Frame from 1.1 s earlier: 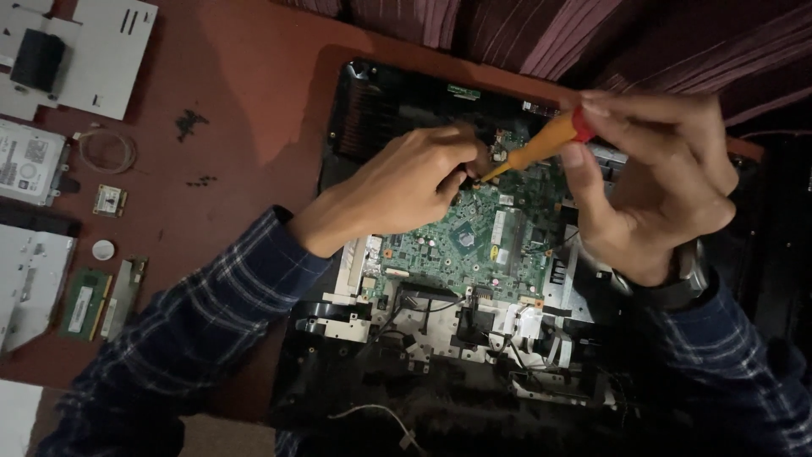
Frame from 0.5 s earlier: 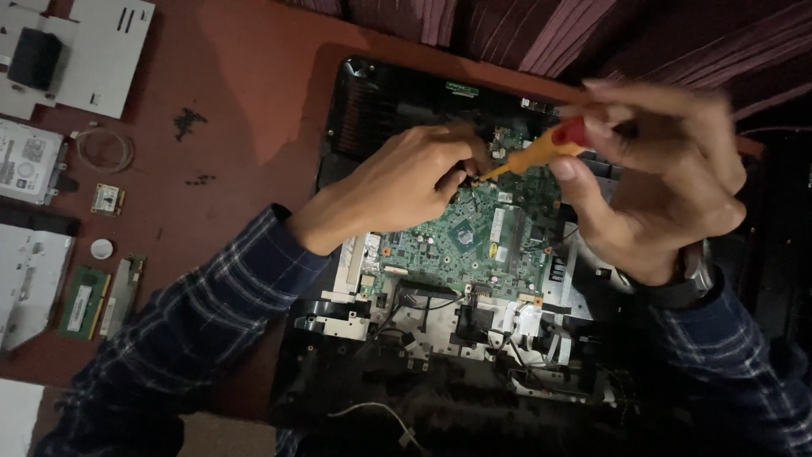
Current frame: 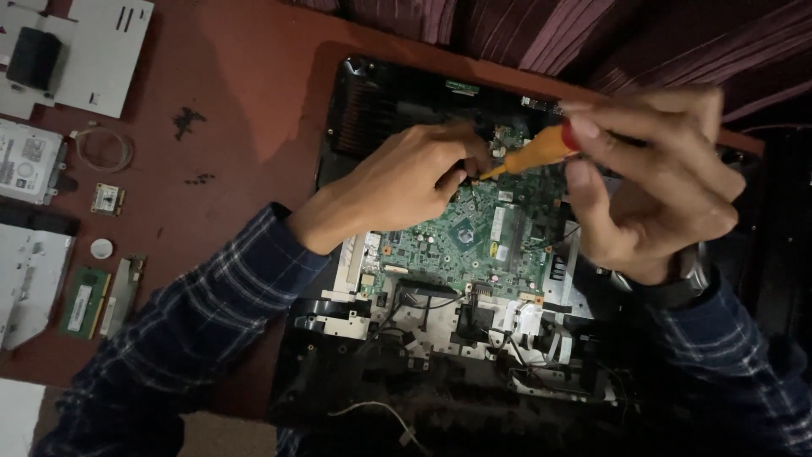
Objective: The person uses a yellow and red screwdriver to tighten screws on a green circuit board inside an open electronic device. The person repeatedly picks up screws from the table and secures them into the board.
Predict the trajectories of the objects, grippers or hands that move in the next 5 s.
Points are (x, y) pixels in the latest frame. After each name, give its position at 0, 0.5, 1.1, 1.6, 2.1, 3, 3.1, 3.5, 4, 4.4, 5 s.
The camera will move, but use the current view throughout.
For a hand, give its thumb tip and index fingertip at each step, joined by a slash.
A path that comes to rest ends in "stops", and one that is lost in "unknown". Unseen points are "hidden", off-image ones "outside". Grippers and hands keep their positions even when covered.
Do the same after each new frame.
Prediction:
left hand: (462, 173)/(486, 176) (461, 173)/(486, 176) (447, 176)/(507, 140) (451, 178)/(500, 142) (458, 172)/(495, 154) (468, 176)/(480, 175) (463, 172)/(483, 174) (460, 171)/(483, 168) stops
right hand: (578, 157)/(575, 137) (578, 148)/(583, 128) (560, 156)/(584, 112) (560, 150)/(588, 119) (571, 148)/(590, 120) (578, 138)/(589, 110) (576, 151)/(586, 111) (573, 137)/(600, 104) (576, 137)/(586, 120) (575, 137)/(616, 143) (568, 141)/(600, 122)

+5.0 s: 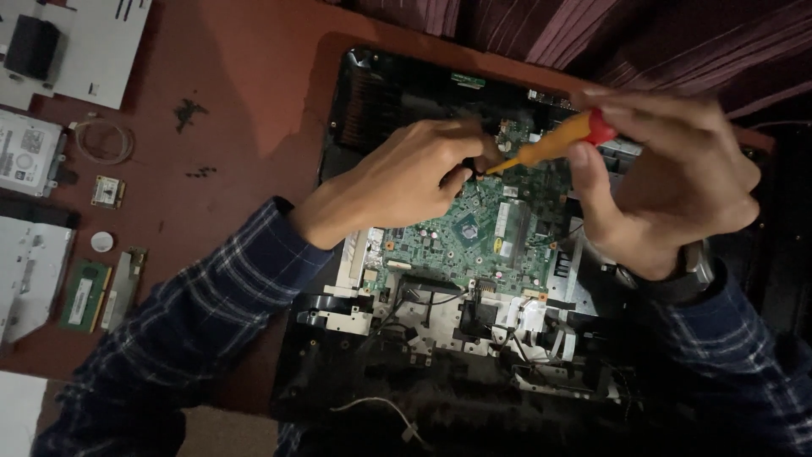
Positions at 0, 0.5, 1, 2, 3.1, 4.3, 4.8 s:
right hand: (576, 136)/(610, 116) (583, 132)/(603, 109) (587, 137)/(608, 94) (577, 136)/(601, 110) (560, 163)/(586, 143) (579, 141)/(596, 113) (570, 141)/(600, 106)

